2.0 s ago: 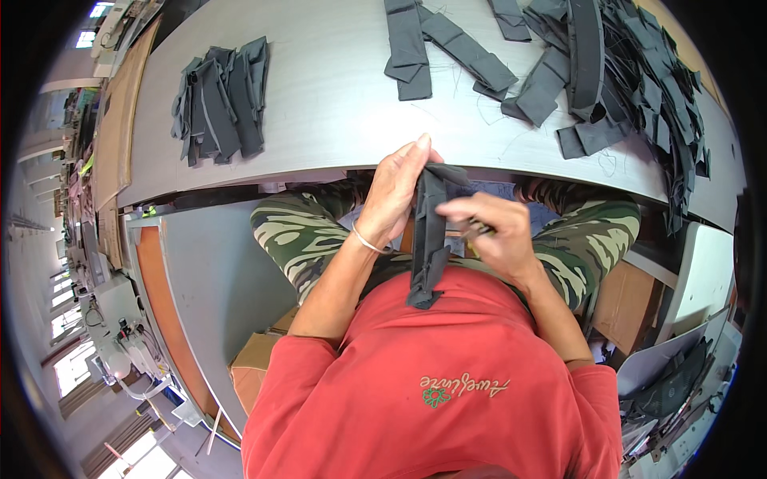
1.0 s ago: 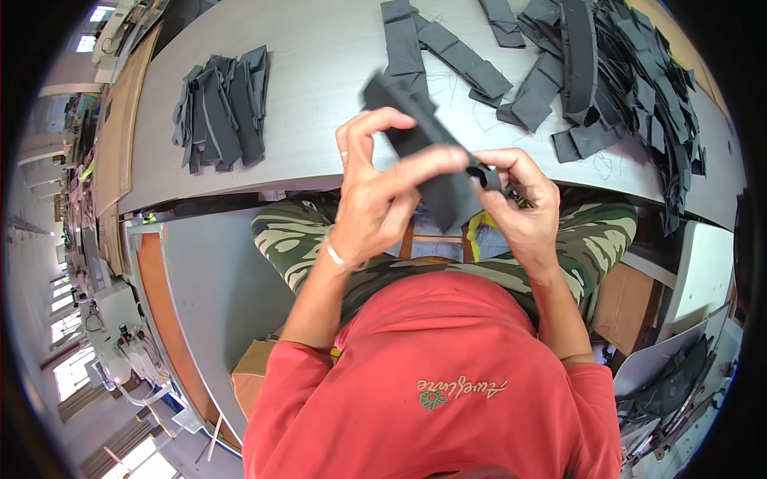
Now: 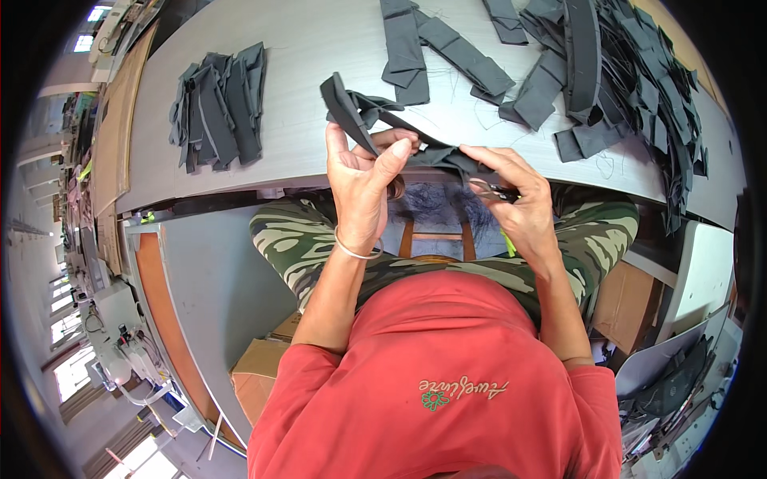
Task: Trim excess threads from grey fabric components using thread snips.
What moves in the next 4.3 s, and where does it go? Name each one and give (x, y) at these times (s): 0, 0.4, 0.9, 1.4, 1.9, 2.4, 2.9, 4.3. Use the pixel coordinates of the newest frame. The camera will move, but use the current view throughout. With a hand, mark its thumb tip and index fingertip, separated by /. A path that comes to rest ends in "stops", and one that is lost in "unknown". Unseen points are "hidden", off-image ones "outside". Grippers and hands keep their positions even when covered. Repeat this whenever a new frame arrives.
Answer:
black thread snips with yellow cord: (494, 188) (475, 176) (476, 167) (475, 181) (464, 161) (444, 154) (473, 151) (502, 124)
grey fabric strip with tabs: (398, 129) (392, 125) (395, 126) (407, 138) (399, 132) (405, 138) (405, 134) (423, 195)
left hand: (405, 141)/(365, 115) (409, 139)/(356, 112) (418, 145)/(373, 115) (396, 139)/(367, 104) (418, 154)/(368, 100) (435, 174)/(380, 110) (404, 124)/(374, 95) (437, 180)/(435, 153)
right hand: (480, 198)/(463, 153) (468, 183)/(467, 157) (468, 173)/(474, 153) (476, 173)/(465, 159) (464, 172)/(465, 150) (451, 161)/(456, 152) (474, 153)/(471, 145) (503, 132)/(487, 99)

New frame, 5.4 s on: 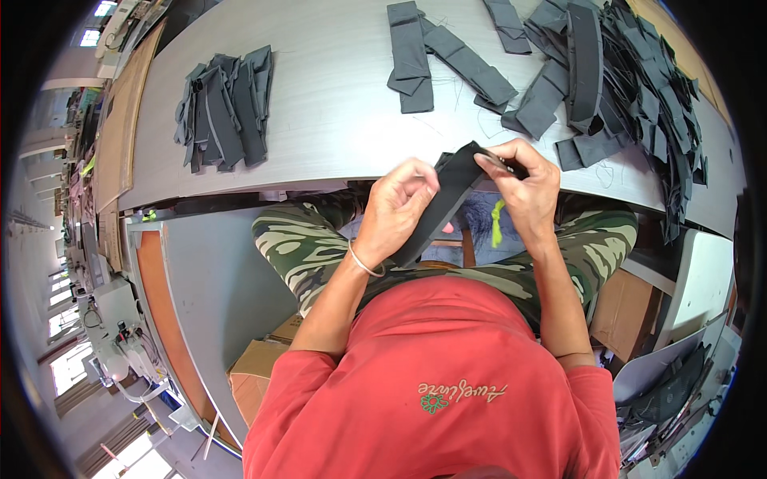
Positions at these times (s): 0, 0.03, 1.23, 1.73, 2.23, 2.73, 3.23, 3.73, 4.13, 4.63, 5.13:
black thread snips with yellow cord: (508, 166) (505, 169) (466, 181) (453, 178) (453, 175) (467, 146) (498, 114) (483, 96) (484, 97) (493, 97) (557, 69)
grey fabric strip with tabs: (441, 201) (438, 206) (440, 186) (443, 191) (445, 191) (450, 157) (434, 99) (432, 87) (432, 89) (434, 94) (473, 98)
left hand: (436, 185)/(440, 171) (436, 185)/(442, 172) (437, 190)/(440, 143) (440, 194)/(445, 147) (442, 194)/(450, 145) (445, 163)/(453, 114) (454, 106)/(446, 80) (451, 91)/(434, 50) (453, 95)/(436, 51) (452, 102)/(441, 59) (477, 149)/(466, 79)
right hand: (486, 172)/(483, 157) (487, 173)/(484, 156) (468, 191)/(463, 166) (459, 186)/(455, 172) (457, 183)/(455, 169) (470, 152)/(465, 139) (501, 119)/(491, 104) (493, 106)/(484, 86) (491, 105)/(481, 87) (494, 105)/(490, 85) (519, 60)/(514, 63)

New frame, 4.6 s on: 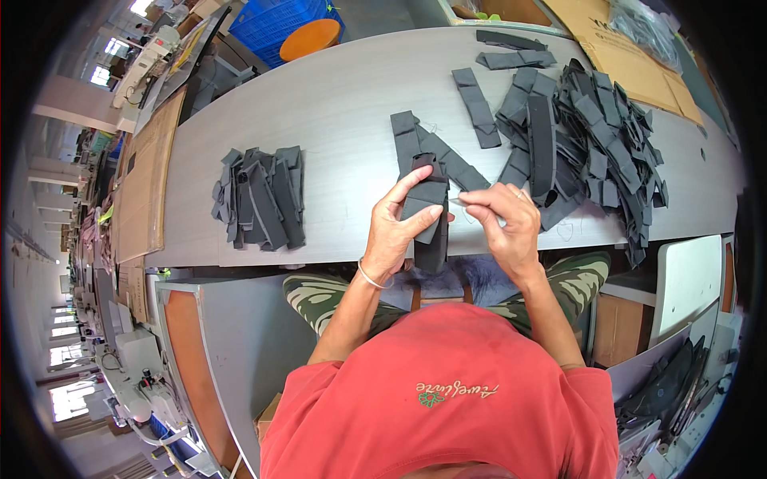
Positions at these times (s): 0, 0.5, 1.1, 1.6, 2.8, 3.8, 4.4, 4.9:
black thread snips with yellow cord: (467, 204) (509, 176) (491, 232) (507, 214) (495, 239) (487, 263) (469, 265) (485, 236)
grey fabric strip with tabs: (429, 204) (454, 207) (463, 222) (477, 225) (458, 206) (449, 218) (459, 213) (462, 215)
left hand: (441, 211)/(432, 174) (458, 240)/(449, 192) (448, 204)/(458, 204) (464, 208)/(466, 211) (456, 236)/(449, 224) (450, 235)/(432, 212) (448, 235)/(446, 214) (451, 237)/(449, 219)
right hand: (468, 208)/(465, 195) (483, 175)/(480, 177) (493, 231)/(473, 207) (508, 219)/(509, 199) (496, 247)/(491, 227) (469, 262)/(471, 252) (464, 269)/(462, 253) (486, 240)/(488, 229)

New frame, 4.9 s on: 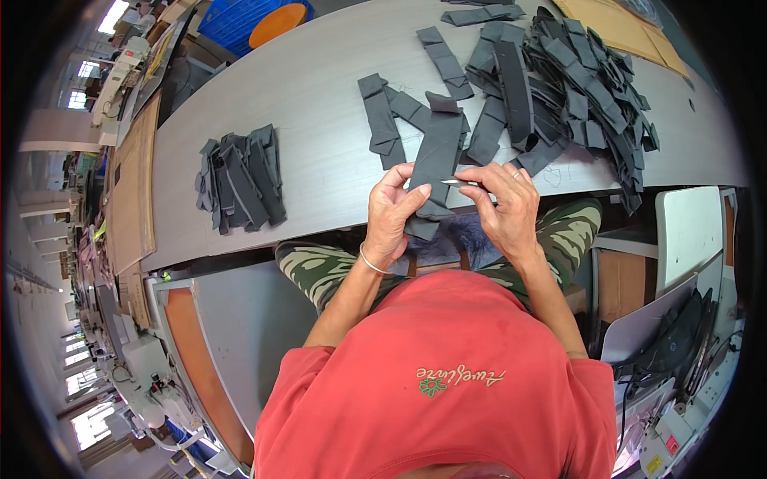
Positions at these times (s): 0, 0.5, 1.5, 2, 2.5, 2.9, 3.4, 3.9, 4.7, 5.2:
black thread snips with yellow cord: (464, 183) (455, 185) (472, 175) (462, 188) (472, 173) (467, 188) (465, 187) (450, 196) (439, 182) (483, 178)
grey fabric strip with tabs: (436, 165) (445, 166) (441, 185) (427, 176) (435, 182) (436, 182) (434, 183) (433, 187) (433, 188) (415, 193)
left hand: (428, 188)/(425, 171) (441, 198)/(437, 186) (437, 176)/(436, 158) (430, 160)/(422, 147) (440, 161)/(430, 155) (440, 161)/(429, 159) (437, 165)/(428, 158) (429, 180)/(424, 160) (430, 183)/(425, 160) (414, 189)/(422, 180)
right hand: (465, 188)/(465, 176) (454, 191)/(455, 177) (450, 190)/(442, 163) (449, 186)/(453, 182) (460, 175)/(460, 167) (471, 193)/(469, 184) (468, 188)/(467, 184) (451, 197)/(454, 195) (448, 188)/(450, 183) (473, 179)/(472, 169)

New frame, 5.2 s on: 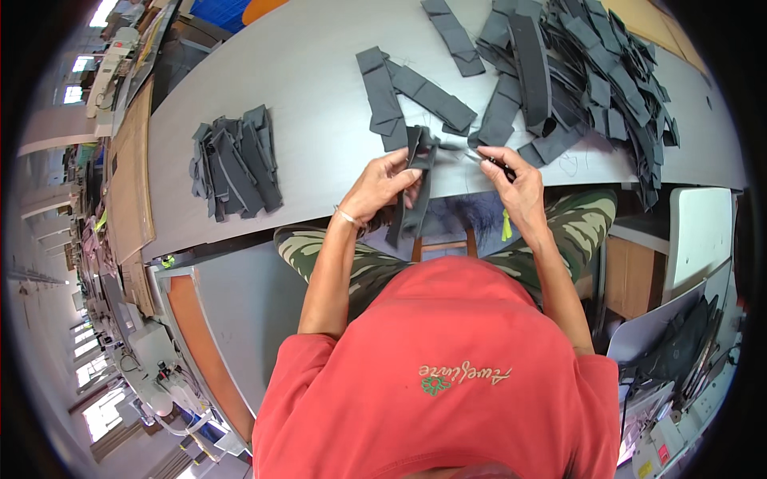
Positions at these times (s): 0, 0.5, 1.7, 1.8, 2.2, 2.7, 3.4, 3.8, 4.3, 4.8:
black thread snips with yellow cord: (494, 163) (457, 174) (460, 173) (459, 173) (459, 174) (422, 137) (384, 129) (397, 141) (404, 143) (433, 179)
grey fabric strip with tabs: (418, 180) (361, 171) (214, 167) stops
grey fabric strip with tabs: (382, 97) (382, 97) (382, 97) (381, 96) (373, 129) (354, 158) (355, 161) (359, 169) (369, 179) (365, 177)
grey fabric strip with tabs: (433, 98) (433, 98) (433, 98) (433, 98) (418, 116) (399, 139) stops
left hand: (418, 173)/(426, 163) (372, 160)/(361, 135) (373, 98)/(348, 88) (407, 100)/(370, 82) (372, 123)/(384, 124) (344, 139)/(369, 149) (344, 146)/(367, 152) (344, 147)/(381, 148) (356, 151)/(394, 156) (349, 150)/(390, 152)
right hand: (483, 164)/(482, 152) (456, 180)/(450, 167) (455, 179)/(452, 169) (455, 179)/(453, 169) (455, 179)/(453, 169) (422, 145)/(418, 128) (386, 130)/(386, 125) (402, 145)/(395, 132) (409, 152)/(404, 140) (433, 187)/(422, 171)

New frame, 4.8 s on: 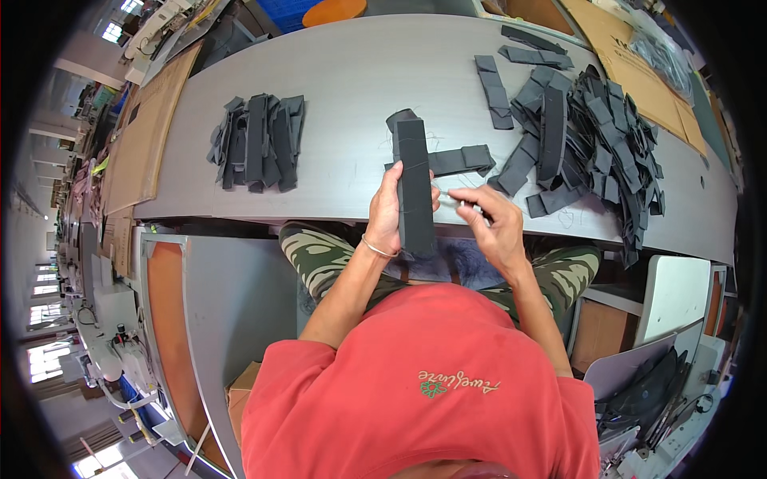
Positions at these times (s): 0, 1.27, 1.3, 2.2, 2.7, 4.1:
black thread snips with yellow cord: (463, 202) (485, 189) (483, 190) (471, 184) (477, 187) (480, 211)
grey fabric strip with tabs: (415, 183) (424, 148) (426, 146) (444, 161) (447, 160) (456, 166)
left hand: (395, 161)/(427, 173) (437, 187)/(451, 157) (435, 187)/(448, 158) (449, 228)/(459, 186) (446, 220)/(456, 184) (459, 200)/(454, 180)
right hand: (461, 209)/(455, 194) (462, 192)/(466, 190) (461, 193)/(464, 190) (477, 191)/(472, 177) (483, 194)/(476, 176) (470, 213)/(470, 191)

